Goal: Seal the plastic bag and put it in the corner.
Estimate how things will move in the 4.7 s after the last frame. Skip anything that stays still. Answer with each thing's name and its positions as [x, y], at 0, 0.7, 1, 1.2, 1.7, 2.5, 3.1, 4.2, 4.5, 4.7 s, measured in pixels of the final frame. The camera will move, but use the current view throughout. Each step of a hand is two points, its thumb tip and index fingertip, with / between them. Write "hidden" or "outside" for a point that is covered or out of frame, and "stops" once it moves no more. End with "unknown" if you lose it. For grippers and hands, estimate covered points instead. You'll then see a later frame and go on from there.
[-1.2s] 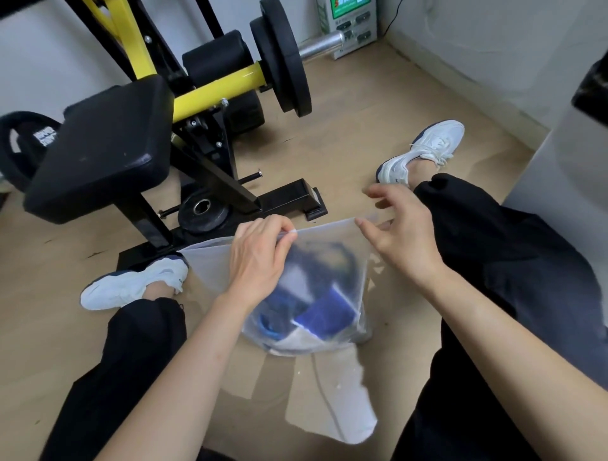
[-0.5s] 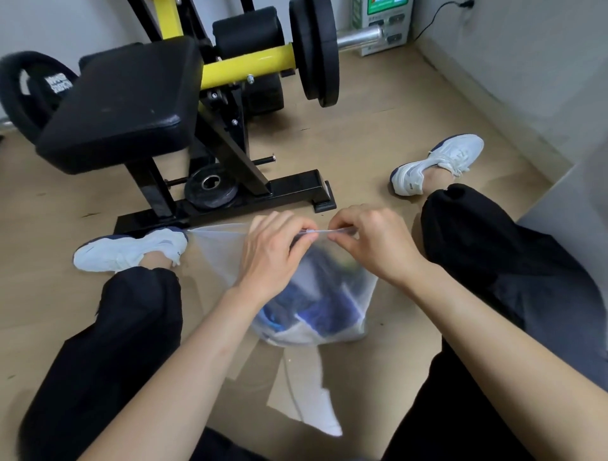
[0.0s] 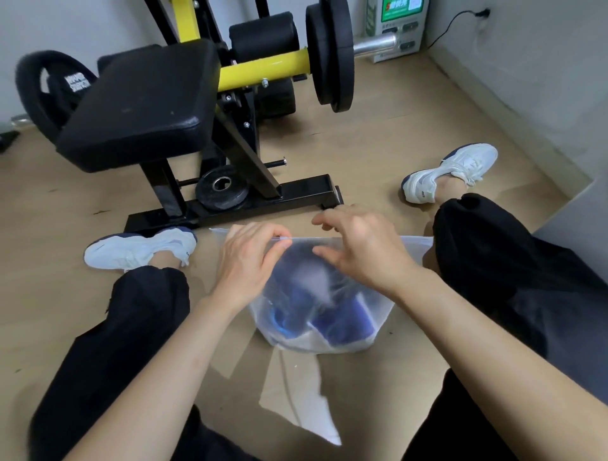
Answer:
translucent plastic zip bag with blue items: [316, 290] [301, 293] [307, 294] [308, 296] [325, 299] [334, 272] [318, 161] outside outside outside
left hand: [285, 237]/[284, 241] [212, 244]/[213, 244] [224, 258]/[220, 244] [230, 256]/[219, 246] [252, 255]/[247, 241] [276, 210]/[273, 216] [304, 74]/[303, 82] outside outside outside
right hand: [316, 247]/[317, 224] [302, 245]/[303, 244] [312, 246]/[313, 240] [364, 247]/[367, 231] [397, 252]/[398, 230] [379, 203]/[384, 208] [373, 73]/[383, 79] unknown

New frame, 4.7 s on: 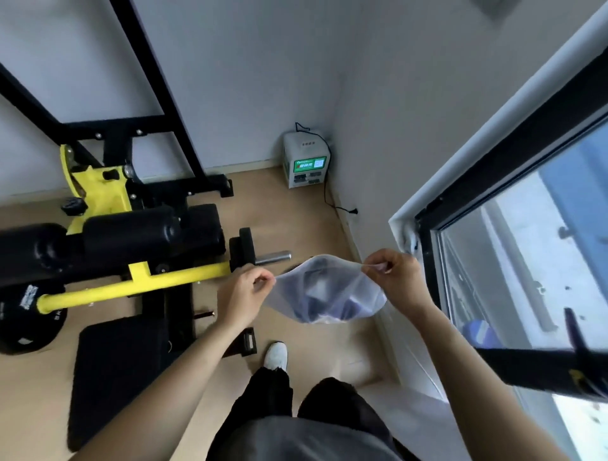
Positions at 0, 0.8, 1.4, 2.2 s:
translucent plastic zip bag with blue items: [325, 290] [298, 126] [266, 111] [258, 141]
left hand: [273, 282]/[270, 284] [257, 132]/[258, 134] [235, 110]/[237, 111] [236, 136]/[236, 138]
right hand: [366, 269]/[367, 270] [330, 106]/[331, 103] [291, 95]/[291, 91] [277, 132]/[276, 131]

